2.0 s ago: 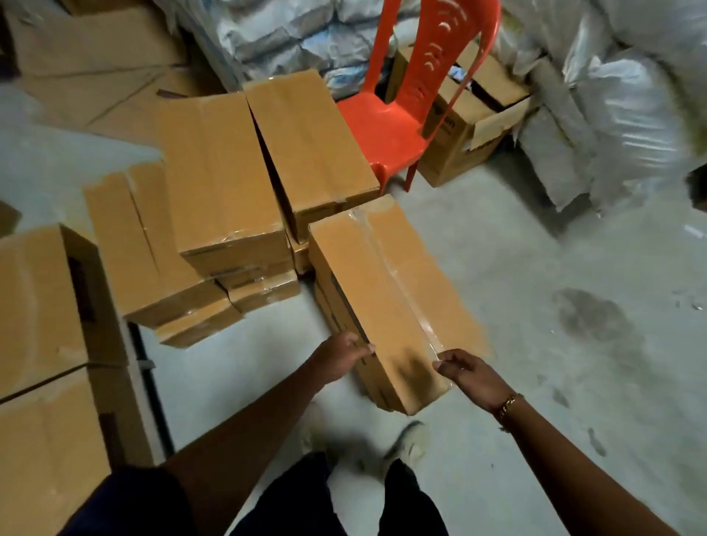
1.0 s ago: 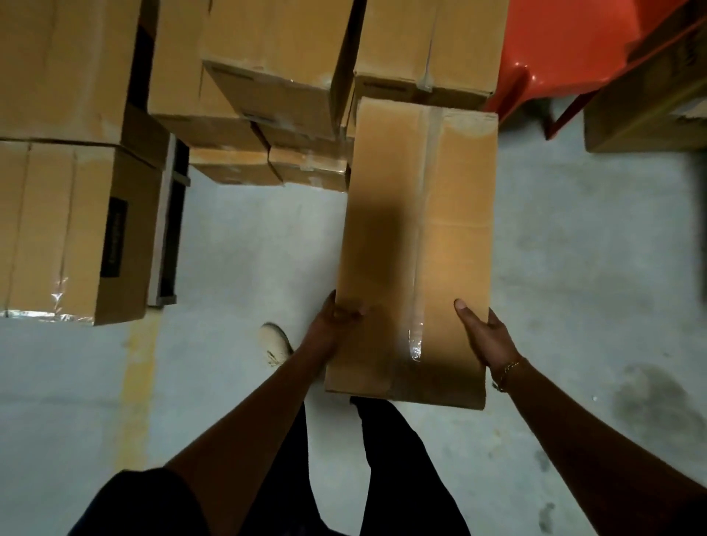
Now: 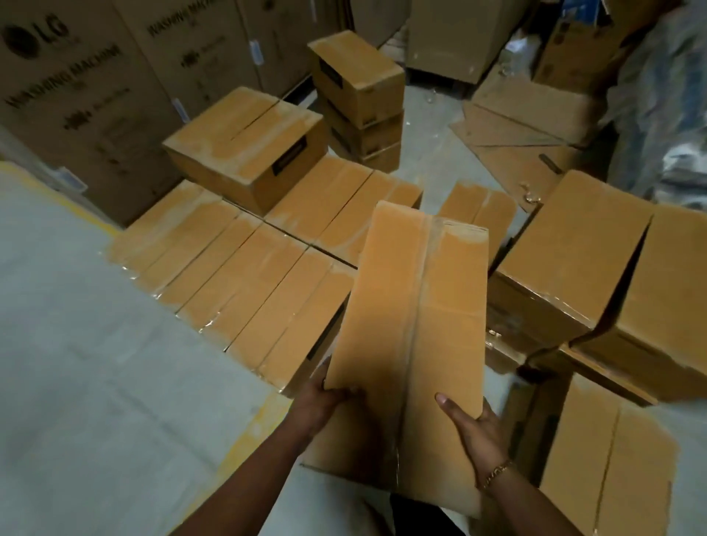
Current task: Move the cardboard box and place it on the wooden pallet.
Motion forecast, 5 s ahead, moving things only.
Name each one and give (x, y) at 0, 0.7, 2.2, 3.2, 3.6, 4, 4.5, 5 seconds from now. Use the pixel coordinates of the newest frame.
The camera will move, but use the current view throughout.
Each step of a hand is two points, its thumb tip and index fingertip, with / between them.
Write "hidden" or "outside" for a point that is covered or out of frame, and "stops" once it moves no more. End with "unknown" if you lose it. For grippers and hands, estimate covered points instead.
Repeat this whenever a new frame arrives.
cardboard box with clear tape: (407, 348) (322, 234) (307, 220) (323, 189) (326, 187) (328, 185) (328, 183) (311, 182)
left hand: (361, 392)/(346, 355) (269, 228)/(263, 227) (237, 217)/(232, 235) (258, 186)/(256, 202) (260, 180)/(256, 195) (262, 177)/(255, 194) (259, 188)/(244, 195) (280, 173)/(260, 180)
right hand: (439, 396)/(454, 396) (326, 229)/(340, 231) (285, 220)/(299, 233) (299, 185)/(323, 207) (303, 182)/(326, 203) (306, 184)/(326, 204) (311, 185)/(330, 200) (337, 176)/(353, 183)

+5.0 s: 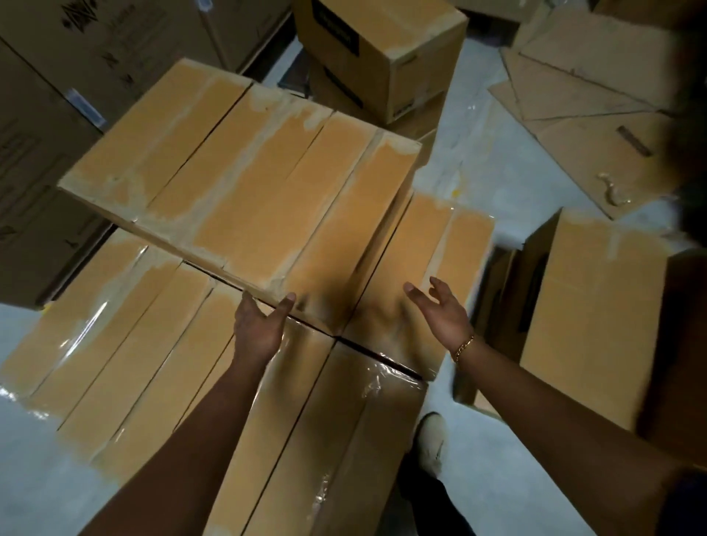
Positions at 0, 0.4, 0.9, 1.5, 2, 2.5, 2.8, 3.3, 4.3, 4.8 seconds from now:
cardboard box with shiny clear tape: hidden outside outside outside outside outside outside outside (428, 329) (419, 323)
left hand: (293, 289)/(250, 289) (405, 414)/(371, 381) outside outside outside outside outside outside (401, 377)/(374, 351) (366, 380)/(350, 357)
right hand: (410, 282)/(430, 276) (542, 418)/(549, 399) outside outside outside outside outside outside (490, 401)/(494, 388) (456, 395)/(465, 386)

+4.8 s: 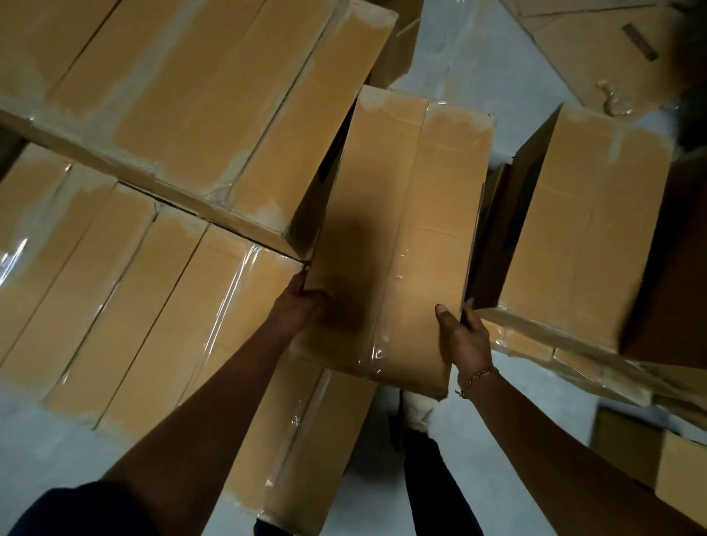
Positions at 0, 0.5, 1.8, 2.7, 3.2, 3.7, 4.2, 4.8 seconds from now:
cardboard box with shiny clear tape: (398, 241) (398, 236) (402, 170) (413, 172) stops
cardboard box with yellowish tape: (663, 464) (663, 464) (663, 464) (663, 464) (663, 464) (663, 464) (663, 464) (635, 495)
left hand: (333, 295)/(316, 274) (316, 317)/(306, 333) (321, 216)/(310, 237) (311, 254)/(263, 265) (443, 358)/(386, 327) outside outside outside
right hand: (436, 308)/(447, 300) (431, 313)/(439, 325) (423, 230)/(438, 260) (439, 244)/(450, 260) (611, 391)/(585, 377) outside outside outside

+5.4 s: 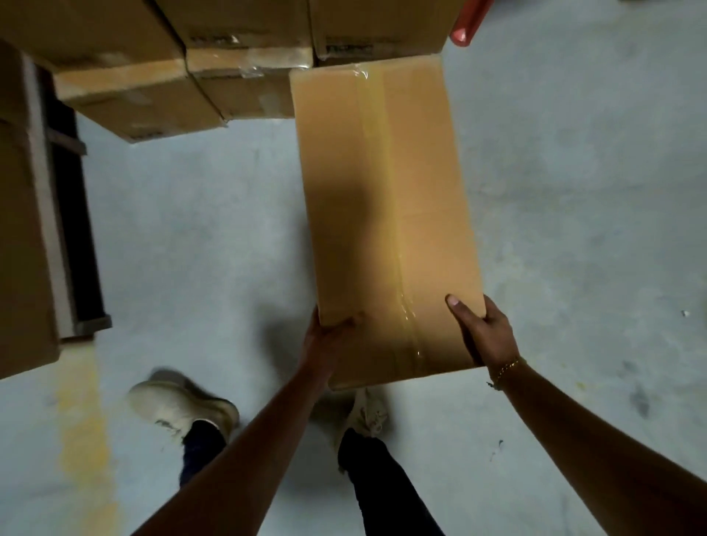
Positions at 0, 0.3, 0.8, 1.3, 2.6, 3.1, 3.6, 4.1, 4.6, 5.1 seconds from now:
cardboard box with yellowish tape: (389, 221) (297, 261) hidden hidden hidden hidden outside outside outside outside
left hand: (361, 318)/(339, 301) (225, 420)/(213, 381) unknown
right hand: (451, 299)/(459, 292) (401, 376)/(415, 345) unknown

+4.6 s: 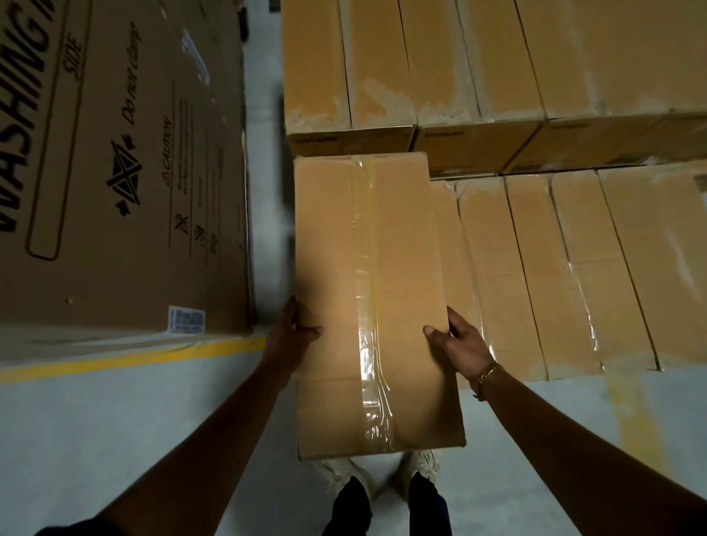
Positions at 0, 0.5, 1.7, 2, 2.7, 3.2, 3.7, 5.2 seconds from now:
cardboard box with yellowish tape: (373, 301) (366, 287) (361, 275) stops
left hand: (328, 330)/(298, 298) (314, 314)/(291, 278) (316, 300)/(278, 281) (325, 292)/(269, 257) (659, 390)/(541, 245) outside outside outside
right hand: (427, 329)/(431, 308) (421, 312)/(422, 292) (434, 301)/(455, 281) (483, 296)/(505, 266) outside unknown

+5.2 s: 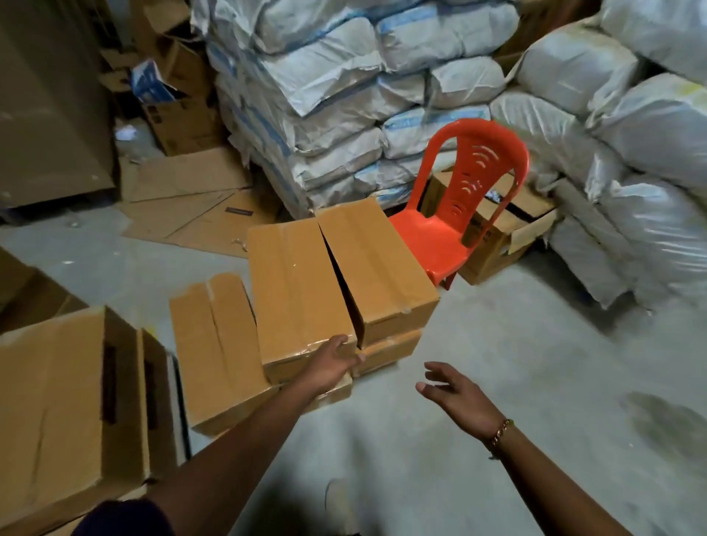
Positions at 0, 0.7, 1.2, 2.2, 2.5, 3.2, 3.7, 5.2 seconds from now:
cardboard box with brown tape: (376, 265) (376, 265) (372, 252) (338, 255) (271, 403) outside outside outside
left hand: (366, 357)/(348, 338) (377, 272)/(365, 282) (372, 277)/(354, 286) (350, 305)/(311, 310) (315, 514)/(258, 532) outside unknown
right hand: (418, 385)/(422, 366) (414, 264)/(417, 266) (405, 264)/(405, 265) (395, 258)/(385, 255) (347, 380)/(330, 363) outside outside outside

